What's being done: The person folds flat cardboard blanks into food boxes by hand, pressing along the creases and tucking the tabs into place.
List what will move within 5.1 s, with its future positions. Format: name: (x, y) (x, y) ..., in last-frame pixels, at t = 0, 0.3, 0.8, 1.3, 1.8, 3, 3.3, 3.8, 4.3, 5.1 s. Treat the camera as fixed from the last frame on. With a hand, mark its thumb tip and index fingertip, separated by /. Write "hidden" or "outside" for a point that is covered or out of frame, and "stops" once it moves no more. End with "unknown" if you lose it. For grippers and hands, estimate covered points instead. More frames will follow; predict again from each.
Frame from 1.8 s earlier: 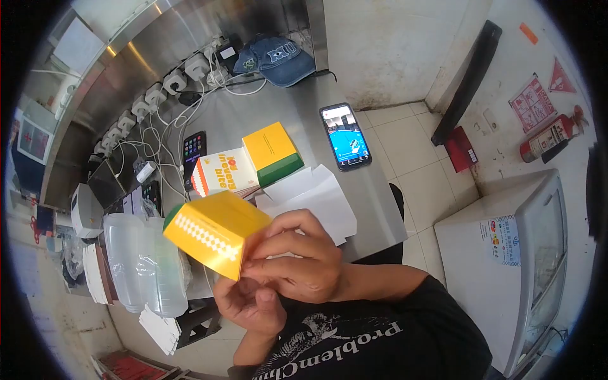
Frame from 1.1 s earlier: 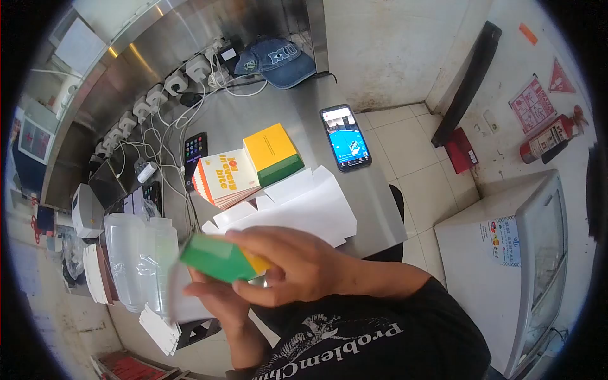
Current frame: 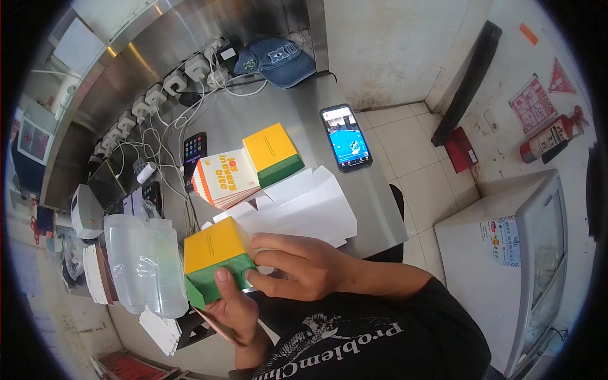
yellow, white, orange and green cardboard food box: (217, 261) (210, 252) (216, 250) (217, 246) (214, 256) (219, 277) (225, 281) (214, 257) (217, 261) (224, 259)
left hand: (214, 269)/(203, 253) (245, 277)/(230, 258) (246, 263)/(234, 251) (226, 279)/(211, 255) (200, 269)/(203, 255) (242, 271)/(240, 260) (245, 275)/(245, 267) (242, 266)/(239, 259) (237, 272)/(226, 254) (270, 283)/(254, 256)
right hand: (263, 282)/(255, 274) (263, 274)/(254, 260) (263, 273)/(253, 260) (259, 271)/(259, 266) (261, 275)/(254, 266) (257, 271)/(255, 254) (255, 265)/(253, 256) (255, 274)/(248, 263) stops

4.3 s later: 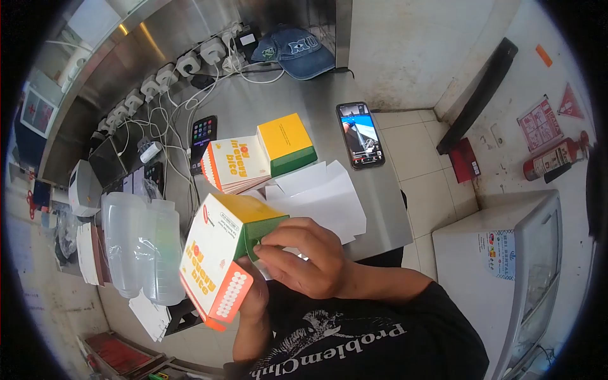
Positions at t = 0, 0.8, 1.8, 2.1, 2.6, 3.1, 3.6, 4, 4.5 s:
yellow, white, orange and green cardboard food box: (223, 249) (232, 247) (216, 236) (224, 250) (228, 268) (219, 243) (218, 240) (217, 245) (226, 246)
left hand: (242, 261)/(231, 242) (277, 275)/(262, 246) (163, 296)/(167, 274) (209, 302)/(200, 285) (256, 273)/(254, 264) (240, 274)/(234, 272) (239, 269)/(235, 265) (259, 276)/(246, 257) (255, 296)/(234, 264)
right hand: (269, 261)/(263, 249) (266, 261)/(260, 251) (264, 269)/(261, 228) (261, 288)/(251, 283) (267, 268)/(265, 258) (259, 279)/(254, 268) (258, 280)/(252, 268) (261, 266)/(254, 255) (263, 288)/(259, 278)

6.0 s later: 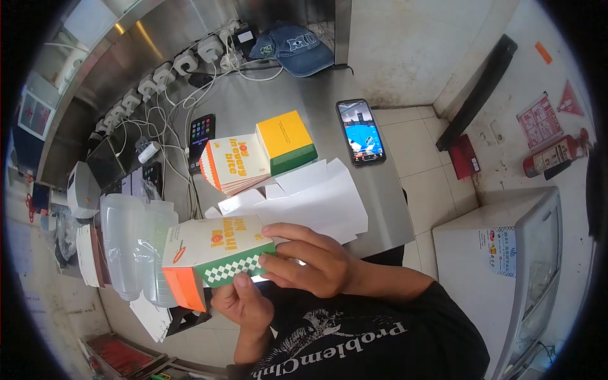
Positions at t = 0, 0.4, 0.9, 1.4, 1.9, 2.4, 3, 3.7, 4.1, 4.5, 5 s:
yellow, white, orange and green cardboard food box: (215, 255) (208, 255) (216, 264) (215, 266) (212, 293) (209, 252) (213, 251) (250, 272) (252, 299) (250, 307) (267, 288)
left hand: (237, 280)/(246, 263) (245, 263)/(239, 250) (248, 272)/(232, 248) (253, 271)/(236, 255) (252, 283)/(234, 268) (246, 288)/(207, 259) (199, 286)/(195, 251) (245, 300)/(230, 281) (251, 319)/(216, 299) (228, 344)/(219, 290) (220, 289)/(218, 263)
right hand: (269, 274)/(269, 259) (268, 276)/(262, 261) (264, 289)/(257, 277) (266, 285)/(252, 276) (267, 291)/(255, 287) (269, 290)/(260, 276) (275, 280)/(276, 274) (286, 308)/(279, 293) (285, 320)/(272, 303) (275, 320)/(255, 288) (267, 280)/(257, 244)

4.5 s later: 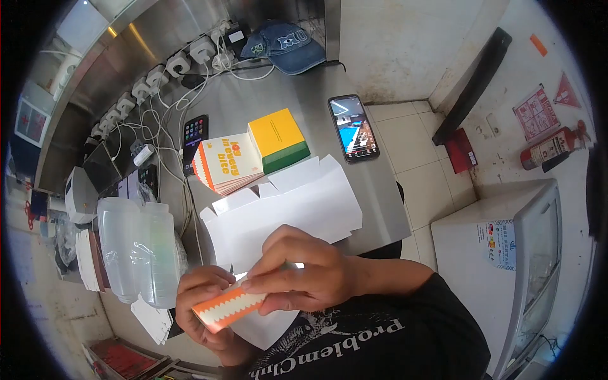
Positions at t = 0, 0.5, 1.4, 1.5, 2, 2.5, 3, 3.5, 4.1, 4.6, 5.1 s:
yellow, white, orange and green cardboard food box: (242, 306) (259, 286) (273, 290) (272, 289) (269, 255) (250, 238) (278, 170) (238, 156) (245, 158) stops
left hand: (220, 343)/(212, 289) (213, 288)/(211, 262) (245, 261)/(250, 257) (242, 255)/(246, 257) (248, 256)/(255, 263) (216, 262)/(209, 253) (206, 278)/(179, 227) (242, 210)/(212, 179) (225, 173)/(221, 147) (230, 191)/(220, 156) (223, 195)/(218, 158)
right hand: (267, 319)/(246, 287) (259, 278)/(248, 242) (258, 244)/(282, 251) (259, 239)/(281, 248) (273, 227)/(285, 233) (264, 248)/(247, 250) (271, 203)/(275, 218) (241, 175)/(244, 136) (263, 172)/(255, 139) (271, 170)/(265, 140) (271, 168)/(265, 138)

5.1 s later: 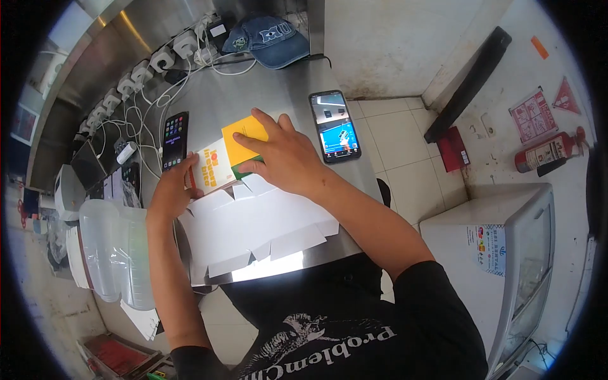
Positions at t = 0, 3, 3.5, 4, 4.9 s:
cardboard food box blank, white inside with printed outside: (255, 224) (255, 224) (255, 224) (259, 212) (163, 232)

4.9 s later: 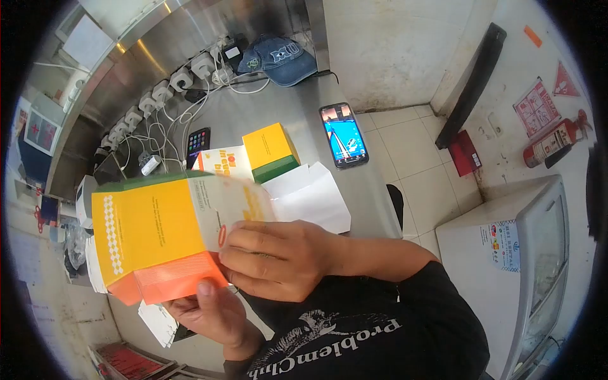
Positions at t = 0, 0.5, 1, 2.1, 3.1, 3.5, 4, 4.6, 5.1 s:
cardboard food box blank, white inside with printed outside: (190, 228) (180, 234) (175, 246) (182, 250) (191, 266) (197, 267) (194, 264) (195, 263) (187, 253)
left hand: (194, 286)/(165, 260) (209, 294)/(160, 267) (221, 268)/(196, 254) (214, 286)/(190, 255) (197, 289)/(192, 265) (212, 280)/(210, 266) (204, 285)/(200, 268) (208, 281)/(198, 261) (212, 269)/(202, 260)
right hand: (243, 275)/(232, 270) (237, 281)/(225, 264) (242, 280)/(230, 266) (239, 282)/(230, 269) (227, 287)/(223, 263) (226, 284)/(223, 266) (225, 279)/(220, 265) (223, 272)/(214, 256) (217, 255)/(213, 244)

